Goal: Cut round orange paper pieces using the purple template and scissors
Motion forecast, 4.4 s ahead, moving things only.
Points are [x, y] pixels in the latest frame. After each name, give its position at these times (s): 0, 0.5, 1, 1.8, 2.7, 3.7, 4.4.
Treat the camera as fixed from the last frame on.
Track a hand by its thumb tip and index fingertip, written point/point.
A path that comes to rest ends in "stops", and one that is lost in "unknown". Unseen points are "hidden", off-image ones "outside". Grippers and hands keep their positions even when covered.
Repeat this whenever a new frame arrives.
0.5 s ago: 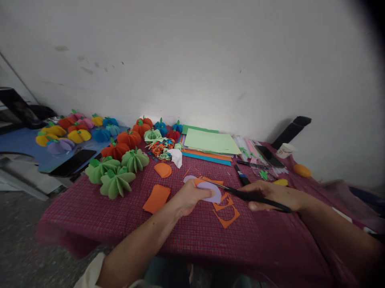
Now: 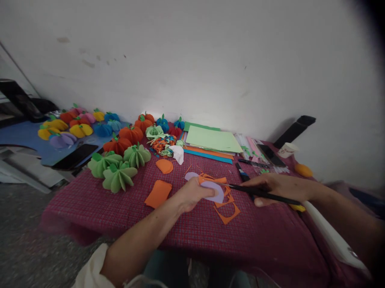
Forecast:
black-handled scissors: hidden hidden [265, 184] [215, 181] [219, 167] [241, 192] [227, 197]
purple paper template: [213, 191] [215, 195] [214, 194] [213, 195] [201, 170] [196, 173] [198, 175]
rounded orange paper piece: [205, 182] [206, 184] [207, 184] [208, 186] [205, 170] [199, 166] [200, 169]
left hand: [219, 195]/[222, 189] [219, 199]/[221, 195] [219, 200]/[220, 194] [217, 201]/[218, 197] [205, 168]/[205, 164] [202, 167]/[199, 166] [204, 170]/[202, 168]

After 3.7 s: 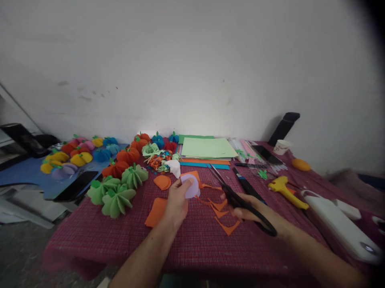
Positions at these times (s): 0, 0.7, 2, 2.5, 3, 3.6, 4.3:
black-handled scissors: [235, 198] [222, 205] [214, 201] [219, 200] [222, 201] [230, 200] [229, 200]
purple paper template: [190, 186] [193, 187] [194, 189] [195, 190] [197, 191] [202, 196] [203, 198]
rounded orange paper piece: [192, 178] [194, 181] [192, 182] [193, 183] [194, 183] [198, 186] [200, 188]
left hand: [194, 179]/[193, 178] [197, 181]/[196, 180] [198, 183]/[197, 182] [200, 184]/[199, 182] [202, 186]/[201, 184] [209, 192]/[207, 192] [211, 195]/[208, 193]
right hand: [232, 211]/[223, 202] [222, 216]/[217, 215] [210, 209]/[206, 205] [217, 210]/[220, 213] [220, 211]/[224, 215] [233, 213]/[227, 211] [231, 214]/[227, 212]

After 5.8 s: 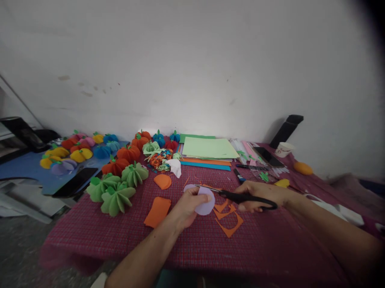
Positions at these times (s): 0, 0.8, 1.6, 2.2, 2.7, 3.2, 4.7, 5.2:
black-handled scissors: [236, 197] [228, 197] [242, 198] stops
purple paper template: [205, 201] [199, 189] [201, 189] [201, 188] [200, 185] [208, 172] [196, 195] [196, 188]
rounded orange paper piece: hidden hidden [204, 185] [200, 182] [195, 181] [188, 182] [166, 181] [164, 181]
left hand: [214, 198]/[211, 197] [200, 185]/[196, 182] [196, 193]/[198, 188] [193, 189]/[193, 181] [192, 186]/[192, 185] [184, 182]/[181, 186] [165, 183]/[169, 180] [159, 207]/[155, 201]
right hand: [239, 208]/[244, 210] [221, 198]/[221, 196] [214, 186]/[206, 179] [212, 180]/[206, 177] [208, 184]/[203, 187] [215, 175]/[214, 183] [203, 196]/[205, 204] [203, 192]/[206, 200]

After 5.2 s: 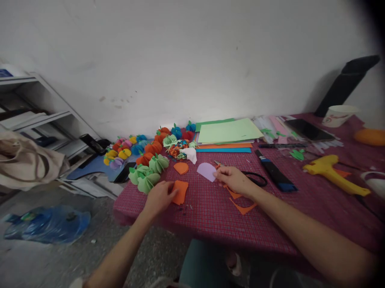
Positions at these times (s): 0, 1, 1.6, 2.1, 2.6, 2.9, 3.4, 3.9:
purple paper template: [207, 171] [208, 167] [217, 155] [215, 159] stops
folded orange paper rectangle: [179, 191] [181, 181] [209, 152] [208, 153] [210, 153] [211, 154] stops
left hand: [177, 188]/[175, 184] [178, 179]/[179, 180] [214, 160]/[218, 160] [216, 163]/[218, 164] [215, 162]/[218, 171] [214, 161]/[219, 165] [215, 160]/[219, 165] [211, 159]/[214, 159]
right hand: [213, 174]/[218, 182] [216, 174]/[218, 174] [222, 159]/[225, 165] [221, 164]/[224, 167] [222, 164]/[225, 167] [223, 158]/[225, 158] [221, 164]/[227, 170] [222, 164]/[227, 170]

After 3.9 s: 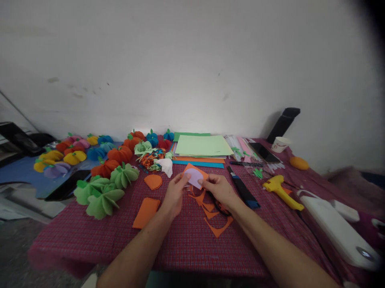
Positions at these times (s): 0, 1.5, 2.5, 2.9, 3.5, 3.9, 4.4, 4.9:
black-handled scissors: [216, 202] [216, 202] [216, 202] [213, 197] [201, 196] [176, 201] [172, 204] [167, 201]
purple paper template: [194, 177] [191, 182] [190, 181] [181, 173] [166, 169] [163, 169] [165, 171] [165, 172]
folded orange paper rectangle: [195, 174] [191, 180] [189, 177] [180, 171] [164, 166] stops
left hand: [189, 175]/[192, 175] [197, 181]/[196, 181] [197, 182]/[195, 180] [184, 173]/[184, 172] [170, 168]/[168, 167] stops
right hand: [199, 180]/[204, 187] [199, 185]/[203, 191] [198, 188]/[200, 193] [217, 198]/[212, 189] [207, 200]/[207, 206] [188, 208]/[184, 195] [183, 210]/[182, 193] [180, 208]/[179, 193]

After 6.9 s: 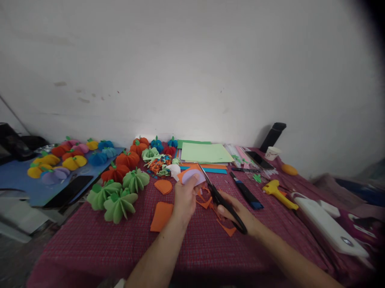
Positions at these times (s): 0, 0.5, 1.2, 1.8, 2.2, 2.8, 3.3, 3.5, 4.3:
black-handled scissors: [218, 198] [218, 198] [225, 198] [228, 199] [231, 199] [238, 200] [242, 199] stops
purple paper template: [194, 177] [194, 178] [197, 179] [199, 179] [200, 181] [203, 183] [208, 186] [208, 187] [210, 189]
folded orange paper rectangle: [191, 174] [191, 175] [194, 175] [196, 176] [197, 178] [199, 180] [205, 184] [206, 186] [208, 186]
left hand: [199, 175]/[196, 174] [199, 175]/[196, 174] [202, 177]/[199, 176] [205, 178]/[202, 177] [205, 179]/[203, 177] [210, 181]/[207, 180] [216, 186]/[213, 184] [216, 188]/[214, 185] [218, 189]/[215, 187]
right hand: [217, 208]/[209, 195] [216, 207]/[210, 200] [224, 208]/[219, 206] [229, 209]/[225, 209] [232, 210]/[228, 210] [240, 211]/[229, 205] [247, 210]/[232, 202] stops

